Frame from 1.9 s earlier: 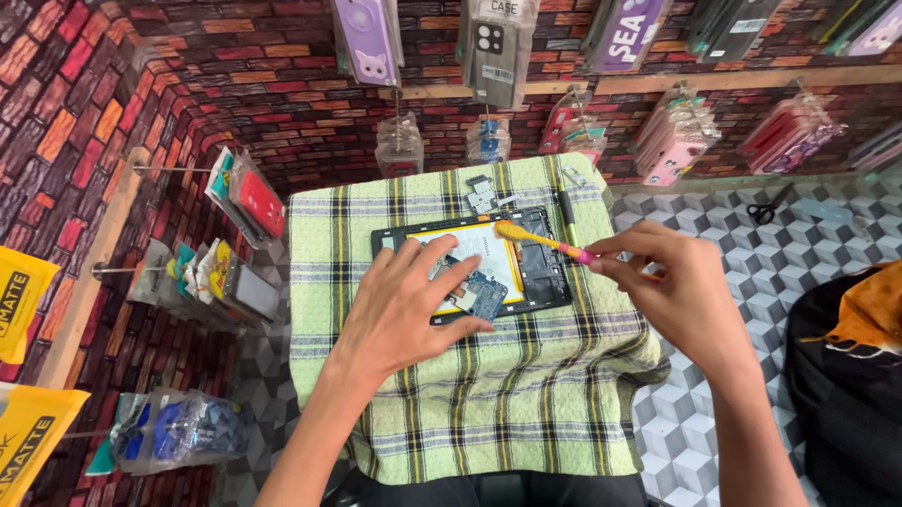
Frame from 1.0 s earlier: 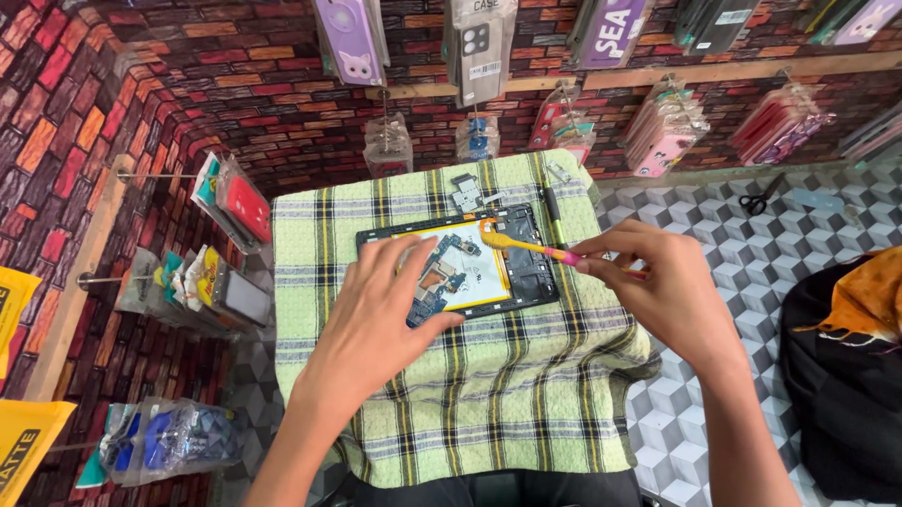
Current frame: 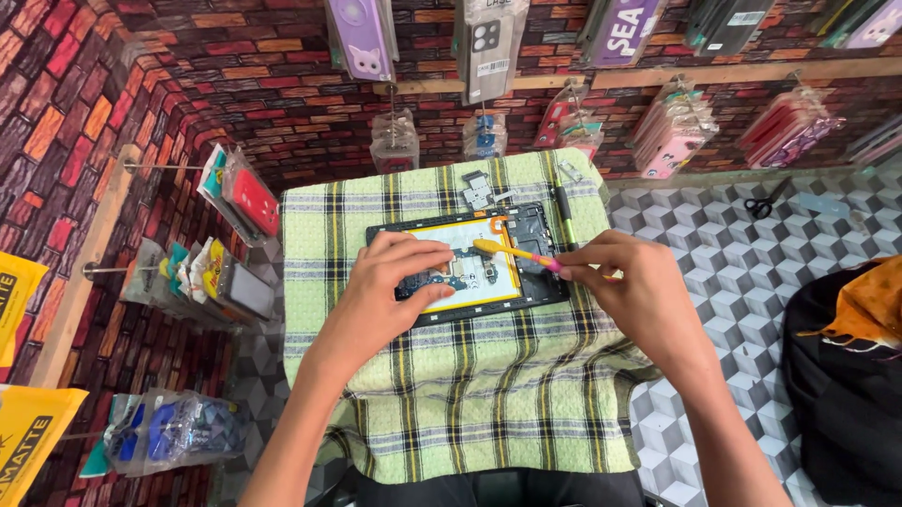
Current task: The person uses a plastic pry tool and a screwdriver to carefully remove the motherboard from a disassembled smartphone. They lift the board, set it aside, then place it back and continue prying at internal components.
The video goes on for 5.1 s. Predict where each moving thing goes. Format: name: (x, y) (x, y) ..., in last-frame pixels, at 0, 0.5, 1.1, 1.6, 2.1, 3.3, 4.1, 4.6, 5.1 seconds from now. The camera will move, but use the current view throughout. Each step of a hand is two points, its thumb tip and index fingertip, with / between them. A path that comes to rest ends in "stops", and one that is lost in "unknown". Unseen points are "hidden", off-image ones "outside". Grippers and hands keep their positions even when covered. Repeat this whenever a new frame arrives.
yellow and pink toothbrush: (550, 263) (555, 265) (560, 267) (546, 277) (548, 286) (519, 286) (524, 286) (502, 295) (515, 290)
left hand: (450, 295)/(448, 257) (450, 296)/(450, 257) (451, 296)/(440, 244) (448, 295)/(445, 257) (449, 295)/(446, 258) (428, 296)/(447, 258) (421, 279)/(441, 247) (409, 273)/(443, 250) (409, 274)/(445, 251)
right hand: (569, 270)/(560, 258) (571, 273)/(562, 258) (576, 276)/(568, 261) (566, 287)/(556, 271) (567, 296)/(561, 282) (538, 288)/(526, 276) (541, 294)/(529, 279) (521, 301)/(509, 293) (535, 300)/(524, 290)

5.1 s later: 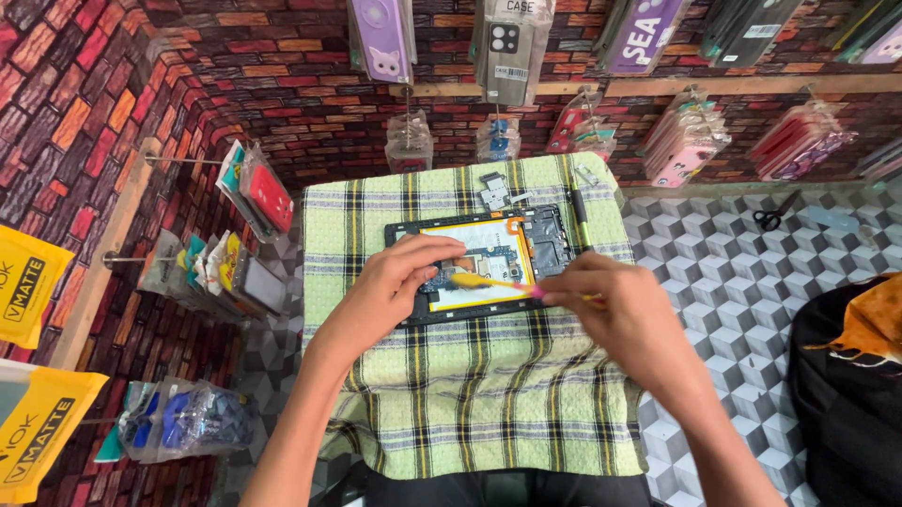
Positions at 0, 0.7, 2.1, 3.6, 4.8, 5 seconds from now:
yellow and pink toothbrush: (533, 290) (548, 292) (527, 265) (602, 264) stops
left hand: (428, 271)/(464, 249) (427, 271)/(463, 250) (435, 272)/(453, 232) (455, 281)/(466, 240) (463, 313)/(453, 230) (445, 300)/(444, 237)
right hand: (552, 301)/(542, 290) (568, 300)/(560, 286) (554, 275)/(537, 260) (623, 275)/(620, 262) (622, 272)/(615, 257) (623, 276)/(611, 260)

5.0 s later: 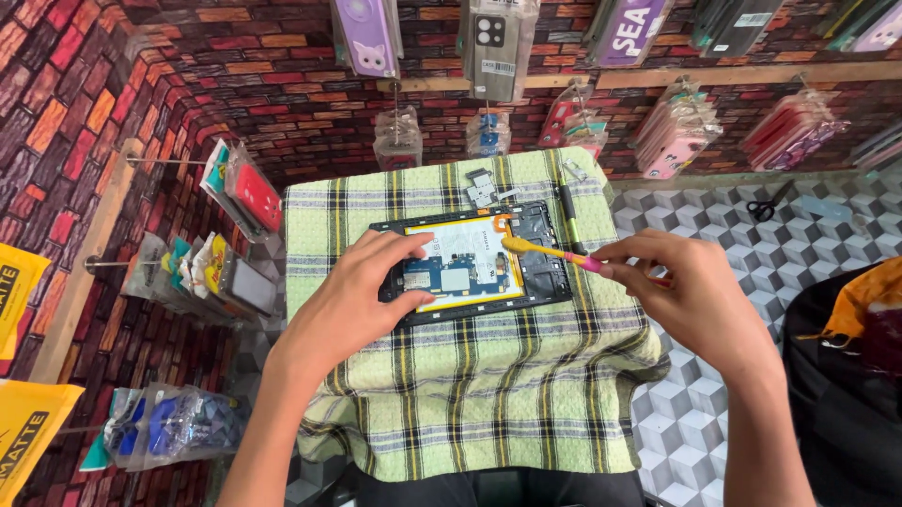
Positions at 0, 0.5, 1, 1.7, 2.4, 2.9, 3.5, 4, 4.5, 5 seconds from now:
yellow and pink toothbrush: (586, 262) (574, 275) (585, 271) (566, 280) (515, 268) (593, 223) (553, 260) (535, 240) stops
black and green screwdriver: (569, 214) (569, 214) (569, 214) (569, 214) (569, 214) (569, 214) (569, 214) (580, 219) (539, 276) (540, 266)
left hand: (430, 301)/(429, 236) (433, 296)/(434, 253) (435, 296)/(436, 253) (435, 295)/(437, 257) (435, 295)/(436, 244) (435, 295)/(434, 245) (436, 293)/(436, 245) (440, 299)/(443, 253) (461, 299)/(453, 251) (458, 295)/(452, 253)
right hand: (611, 273)/(600, 257) (597, 280)/(582, 268) (607, 276)/(594, 263) (586, 283)/(576, 271) (555, 273)/(542, 259) (620, 232)/(613, 217) (572, 231)/(589, 214) (584, 234)/(599, 237) (543, 282)/(548, 266) (553, 272)/(541, 258)

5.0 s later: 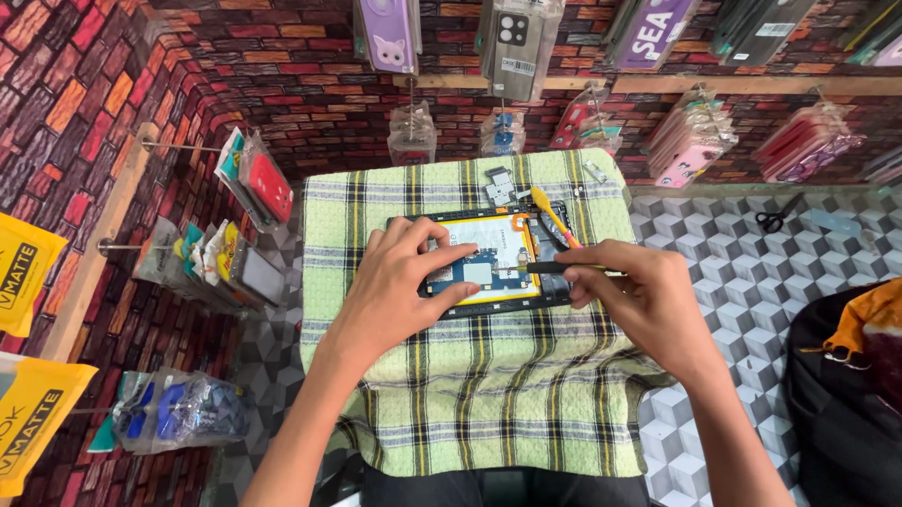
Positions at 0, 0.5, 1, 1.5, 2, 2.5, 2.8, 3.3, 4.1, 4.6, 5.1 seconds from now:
black and green screwdriver: (561, 268) (560, 256) (560, 253) (560, 251) (558, 249) (563, 228) (543, 224) (543, 209) (541, 215) (538, 216) (533, 216)
right hand: (573, 274)/(562, 259) (571, 259)/(558, 248) (570, 252)/(557, 247) (568, 249)/(556, 247) (566, 247)/(554, 243) (579, 227)/(576, 216) (554, 212)/(577, 180) (544, 204)/(590, 162) (540, 206)/(581, 177) (538, 207)/(579, 178) (532, 209)/(567, 175)

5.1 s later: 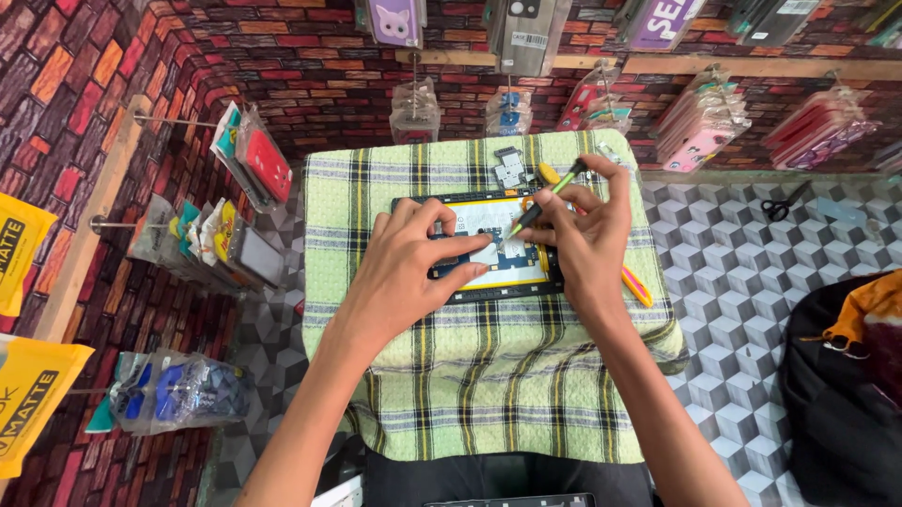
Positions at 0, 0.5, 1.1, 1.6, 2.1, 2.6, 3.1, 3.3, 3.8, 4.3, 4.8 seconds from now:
blue circuit board: (482, 253) (483, 254) (483, 254) (482, 254) (481, 255) (490, 270) (494, 255) (492, 252) (489, 254) (488, 253) (469, 242)
black and green screwdriver: (544, 201) (555, 209) (543, 211) (555, 227) (561, 225) (565, 217) (533, 209) (522, 203) (508, 195) (506, 196) (609, 184)
left hand: (485, 275)/(484, 244) (485, 277)/(484, 245) (484, 277)/(484, 246) (474, 266)/(490, 242) (475, 264)/(490, 240) (484, 299)/(496, 221) (482, 289)/(478, 214) (481, 286)/(474, 212) (483, 283)/(472, 214) (479, 279)/(468, 215) (454, 253)/(461, 217)
right hand: (543, 194)/(581, 159) (552, 198)/(600, 168) (547, 196)/(591, 173) (547, 221)/(604, 199) (559, 216)/(613, 196) (561, 215)/(623, 188) (525, 222)/(581, 172) (519, 211)/(567, 163) (505, 205)/(546, 146) (507, 193)/(538, 140) (616, 179)/(695, 157)

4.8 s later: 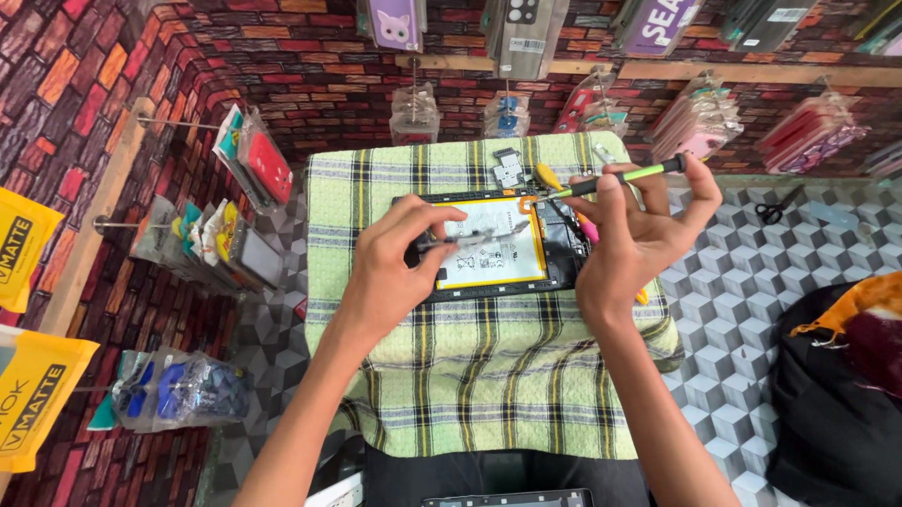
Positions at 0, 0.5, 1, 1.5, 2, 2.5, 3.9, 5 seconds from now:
blue circuit board: (468, 239) (479, 243) (483, 246) (482, 246) (482, 244) (481, 244) (477, 246) (460, 222)
yellow and pink toothbrush: (591, 232) (591, 232) (591, 232) (591, 232) (591, 232) (593, 233) (647, 239) (571, 259)
black and green screwdriver: (603, 183) (595, 201) (581, 207) (593, 209) (645, 209) (615, 224) (607, 222) (607, 222)
left hand: (453, 251)/(460, 215) (481, 288)/(468, 206) (477, 277)/(474, 204) (476, 276)/(475, 220) (474, 273)/(472, 223) (481, 278)/(473, 224) (479, 273)/(478, 230) (462, 233)/(450, 210)
right hand: (610, 179)/(686, 157) (594, 204)/(662, 173) (576, 207)/(636, 173) (599, 198)/(654, 168) (649, 200)/(680, 234) (586, 252)/(605, 229) (635, 264)/(637, 242) (553, 276)/(570, 271)

